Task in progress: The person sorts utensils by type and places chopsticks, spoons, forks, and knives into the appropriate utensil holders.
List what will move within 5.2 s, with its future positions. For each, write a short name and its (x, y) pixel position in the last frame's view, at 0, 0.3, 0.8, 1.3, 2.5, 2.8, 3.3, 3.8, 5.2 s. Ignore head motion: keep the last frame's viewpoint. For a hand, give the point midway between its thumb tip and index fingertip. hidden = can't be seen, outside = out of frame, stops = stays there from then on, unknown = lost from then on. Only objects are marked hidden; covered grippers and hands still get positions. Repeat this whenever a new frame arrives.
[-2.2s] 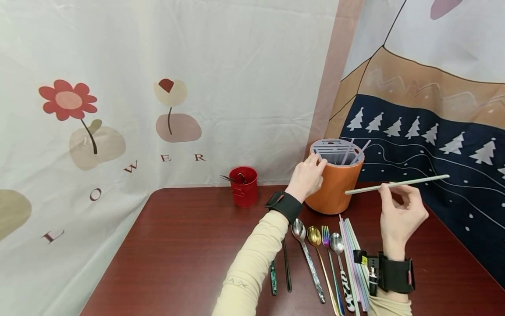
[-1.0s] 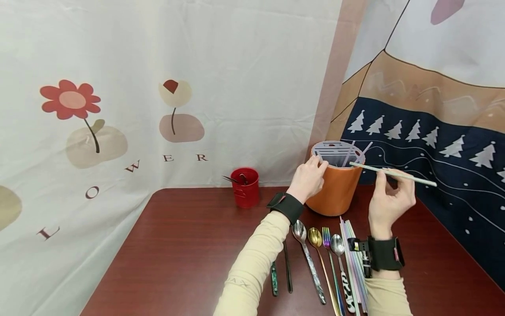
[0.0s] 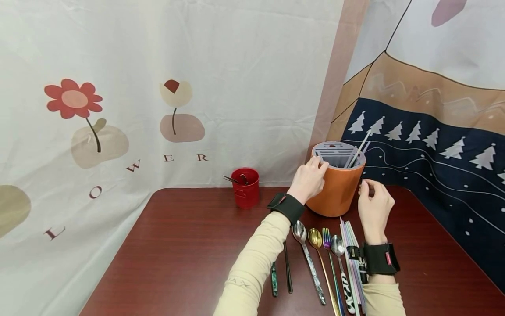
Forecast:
pale pink straw: hidden hidden hidden hidden (357, 240) (360, 238) (373, 219) (390, 190) (365, 154)
right hand: (369, 181) (363, 196) (359, 227) (362, 248) (366, 246) (367, 240) (379, 209) (398, 191) (380, 168)

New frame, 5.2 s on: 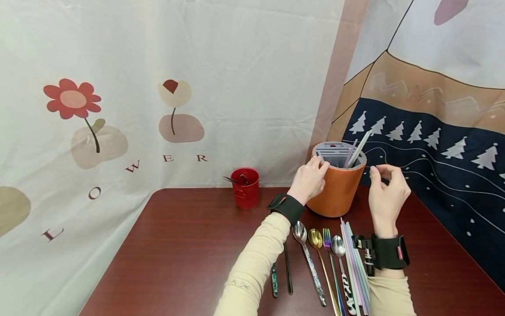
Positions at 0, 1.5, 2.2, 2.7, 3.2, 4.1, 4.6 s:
pale green straw: hidden hidden (356, 251) (363, 244) (367, 230) (400, 192) (428, 198)
right hand: (381, 168) (360, 247) (361, 247) (365, 239) (371, 216) (407, 189) (435, 192)

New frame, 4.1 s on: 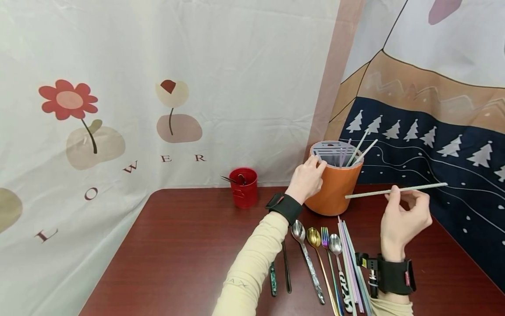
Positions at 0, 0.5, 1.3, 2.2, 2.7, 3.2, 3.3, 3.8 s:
pale green straw: (396, 190) (424, 196) (382, 155) (359, 150) stops
right hand: (404, 187) (431, 190) (382, 154) (371, 191) (358, 228) (359, 246) stops

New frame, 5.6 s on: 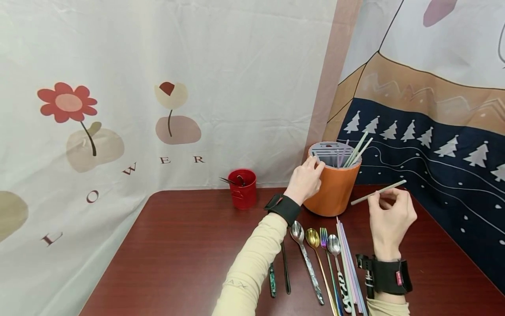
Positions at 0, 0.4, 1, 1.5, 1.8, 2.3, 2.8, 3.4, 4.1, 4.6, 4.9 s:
pale green straw: (379, 192) (393, 191) (396, 191) (380, 166) (361, 152) stops
light blue straw: (353, 263) (353, 263) (353, 263) (353, 263) (353, 263) (353, 263) (353, 263) (353, 263) (351, 253) (357, 236) (361, 233)
right hand: (385, 193) (398, 190) (399, 188) (384, 166) (372, 162) (363, 194) (359, 230) (356, 247) (353, 244) (359, 232) (363, 221)

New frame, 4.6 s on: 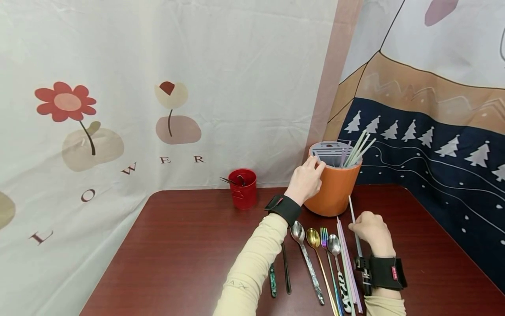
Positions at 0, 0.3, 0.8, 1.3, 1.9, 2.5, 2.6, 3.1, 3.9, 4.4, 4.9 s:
light blue straw: (357, 235) (360, 232) (364, 213) (375, 193) (389, 189) (370, 154) (362, 152) stops
right hand: (359, 232) (363, 220) (369, 209) (382, 195) (392, 187) (376, 162) (374, 165) (356, 200) (352, 245) stops

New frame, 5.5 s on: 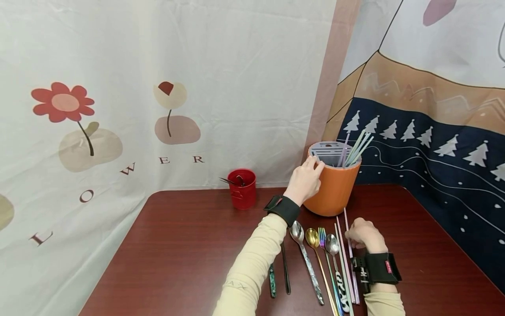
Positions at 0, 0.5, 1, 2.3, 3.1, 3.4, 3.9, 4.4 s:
lavender straw: (351, 253) (355, 231) (362, 207) (402, 190) (375, 158) (364, 151) stops
right hand: (354, 240) (359, 219) (369, 202) (404, 184) (379, 156) (371, 168) (351, 207) (349, 234)

